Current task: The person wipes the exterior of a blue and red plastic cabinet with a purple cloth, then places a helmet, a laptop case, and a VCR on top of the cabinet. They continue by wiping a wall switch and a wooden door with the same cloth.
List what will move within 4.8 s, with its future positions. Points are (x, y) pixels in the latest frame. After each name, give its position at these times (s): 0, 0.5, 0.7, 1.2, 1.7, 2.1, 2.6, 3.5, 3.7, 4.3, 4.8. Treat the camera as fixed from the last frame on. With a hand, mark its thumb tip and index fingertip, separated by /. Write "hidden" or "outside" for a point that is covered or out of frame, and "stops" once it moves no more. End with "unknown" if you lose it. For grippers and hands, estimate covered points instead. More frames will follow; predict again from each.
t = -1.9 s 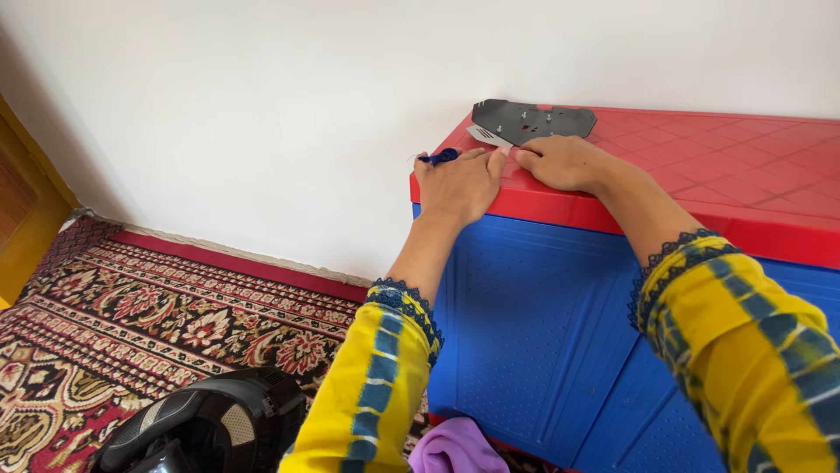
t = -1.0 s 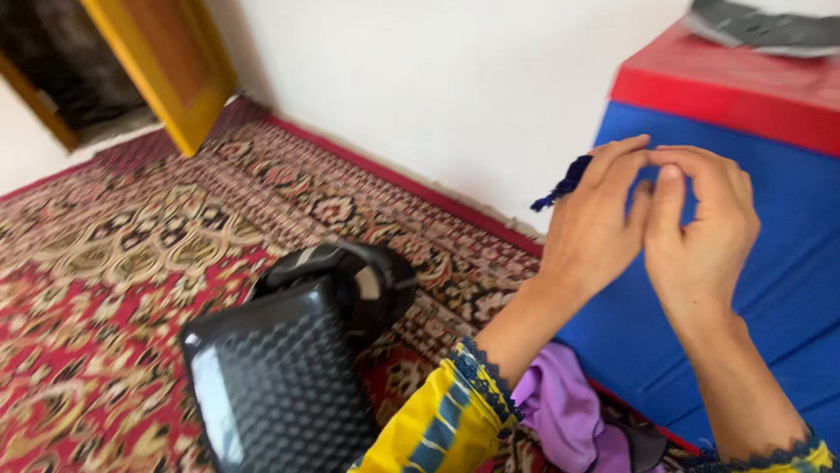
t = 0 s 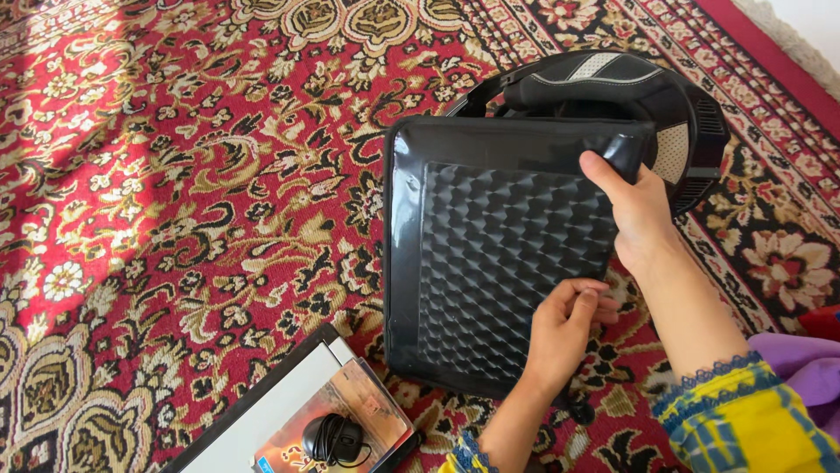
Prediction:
black patterned laptop case: (505, 250) (522, 260) (544, 254) (547, 270) (507, 279) (507, 279) (507, 279) (507, 279) (507, 279) hidden hidden
silver and black VCR: (269, 418) (269, 418) (269, 418) (269, 418) (269, 418) outside outside hidden hidden hidden hidden
orange-covered book: (335, 427) (335, 427) (335, 427) (335, 427) (335, 427) (323, 388) (306, 397) hidden hidden hidden hidden
black wired computer mouse: (333, 439) (333, 439) (333, 439) (333, 439) (333, 439) (307, 393) (289, 403) hidden hidden hidden hidden
small metal keys: hidden outside outside outside outside (211, 461) (187, 463) hidden hidden hidden hidden
left hand: (589, 291)/(604, 289) (621, 337)/(630, 324) (608, 360)/(601, 331) (510, 453)/(509, 418) (272, 454)/(273, 432) outside outside unknown
right hand: (589, 161)/(590, 154) (627, 177)/(629, 169) (646, 175)/(645, 168) (618, 233)/(624, 216) (359, 365)/(363, 352) (362, 358)/(373, 360) (325, 357)/(346, 373) unknown

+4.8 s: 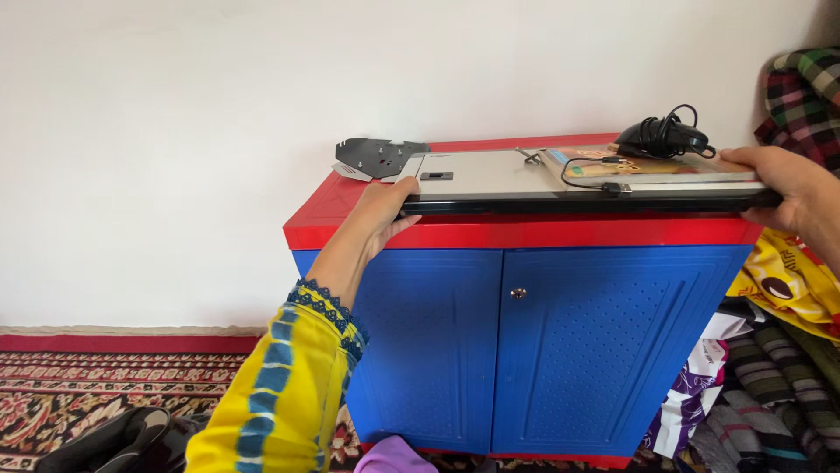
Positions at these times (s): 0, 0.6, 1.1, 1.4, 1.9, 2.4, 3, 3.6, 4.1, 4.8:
silver and black VCR: (571, 181) (570, 181) (551, 171) (553, 160) (546, 135) (547, 141) (537, 138) stops
orange-covered book: (637, 167) (647, 164) (617, 152) (621, 145) (605, 119) (604, 125) (588, 123) stops
black wired computer mouse: (661, 138) (651, 140) (622, 128) (631, 120) (619, 96) (616, 103) stops
small metal keys: (530, 158) (536, 155) (519, 150) (522, 140) (519, 123) (518, 127) (509, 125) (493, 120) (449, 130) (443, 133)
left hand: (419, 184)/(420, 195) (548, 186)/(531, 186) (554, 195)/(558, 179) (550, 190)/(563, 175) (522, 162)/(548, 141) (514, 165)/(534, 148) (503, 161)/(492, 147) (505, 152)/(504, 142) (500, 179)/(501, 181) (502, 179)/(503, 181)
right hand: (726, 151)/(722, 164) (615, 203)/(619, 178) (590, 189)/(597, 166) (588, 186)/(601, 170) (580, 150)/(585, 138) (594, 152)/(609, 139) (550, 113)/(550, 110) (501, 122)/(497, 117) (461, 118)/(462, 115) (457, 117)/(455, 115)

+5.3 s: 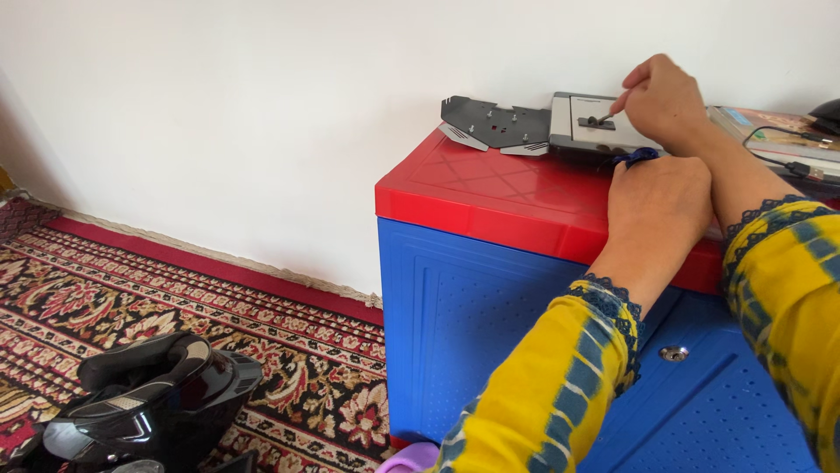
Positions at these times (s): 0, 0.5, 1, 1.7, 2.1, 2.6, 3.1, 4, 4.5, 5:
black patterned laptop case: (236, 464) (236, 464) (236, 464) (236, 464) outside outside outside (144, 339) outside (766, 12)
left hand: (689, 193)/(687, 198) (686, 194)/(680, 192) (665, 348)/(673, 313) outside outside outside outside outside outside/(555, 13) (625, 67)/(597, 108)
right hand: (645, 91)/(635, 84) (690, 141)/(673, 128) (686, 270)/(675, 263) outside outside outside outside (423, 352)/(406, 308) outside/(838, 0) (830, 88)/(796, 113)

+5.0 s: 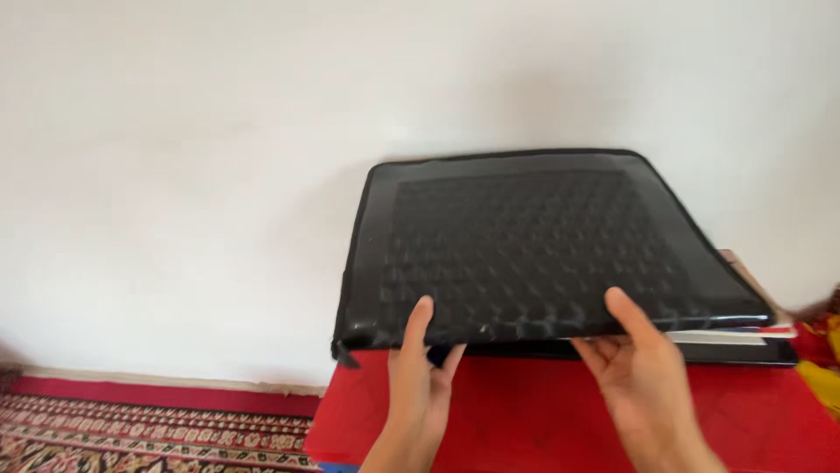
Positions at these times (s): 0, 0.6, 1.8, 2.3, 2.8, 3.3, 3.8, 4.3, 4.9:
black patterned laptop case: (532, 250) (543, 254) (529, 270) stops
black wired computer mouse: (709, 240) (709, 240) (775, 172) (609, 139) (583, 186) (580, 172) stops
left hand: (424, 299)/(429, 298) (437, 290)/(422, 312) (585, 402)/(584, 409) (631, 371)/(647, 300) (627, 366)/(645, 302) (626, 375)/(647, 304) (600, 254)/(590, 228) (465, 287)/(464, 263) (192, 457)/(188, 438)
right hand: (613, 293)/(602, 291) (629, 332)/(607, 335) (757, 190)/(809, 158) (606, 162)/(618, 125) (601, 198)/(599, 181) (599, 212)/(593, 195) (619, 230)/(613, 211) (489, 275)/(485, 253) (219, 437)/(222, 421)

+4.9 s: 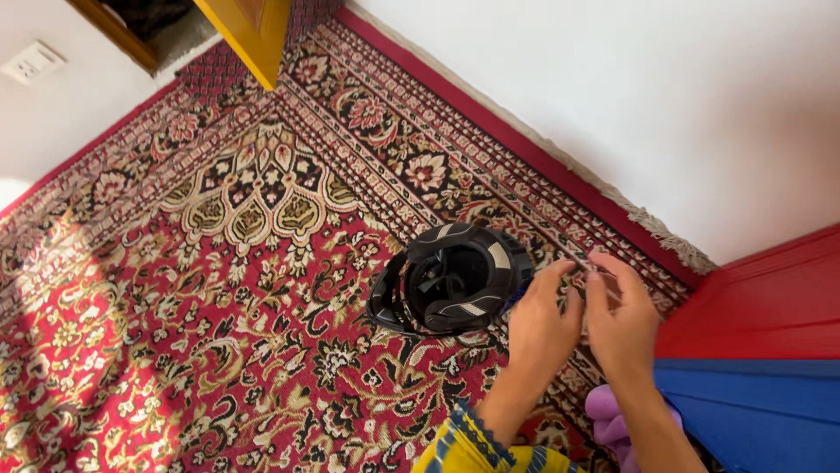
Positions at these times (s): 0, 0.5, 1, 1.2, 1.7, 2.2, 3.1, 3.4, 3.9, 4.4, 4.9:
black motorcycle helmet: (453, 279) (431, 277) (428, 255) (448, 224) (591, 51) hidden hidden hidden hidden hidden hidden
left hand: (576, 285)/(571, 260) (483, 313)/(465, 273) (449, 252)/(430, 245) (407, 245)/(415, 235) (455, 231)/(479, 162) outside unknown
right hand: (592, 274)/(594, 255) (499, 259)/(500, 248) (560, 275)/(567, 264) (567, 272)/(587, 273) outside/(774, 141) unknown

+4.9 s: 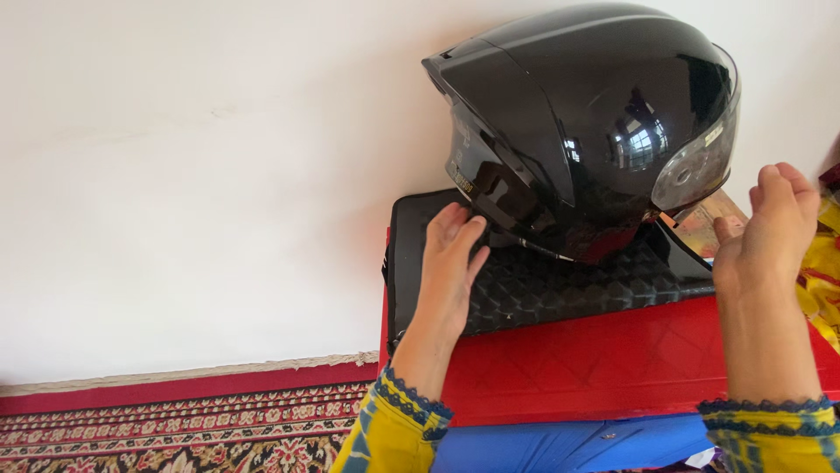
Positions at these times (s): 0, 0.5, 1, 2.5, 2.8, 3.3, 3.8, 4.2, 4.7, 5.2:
left hand: (478, 220)/(459, 203) (509, 238)/(467, 210) (536, 347)/(493, 290) outside unknown
right hand: (770, 175)/(784, 167) (675, 208)/(726, 176) (616, 314)/(653, 292) outside outside unknown

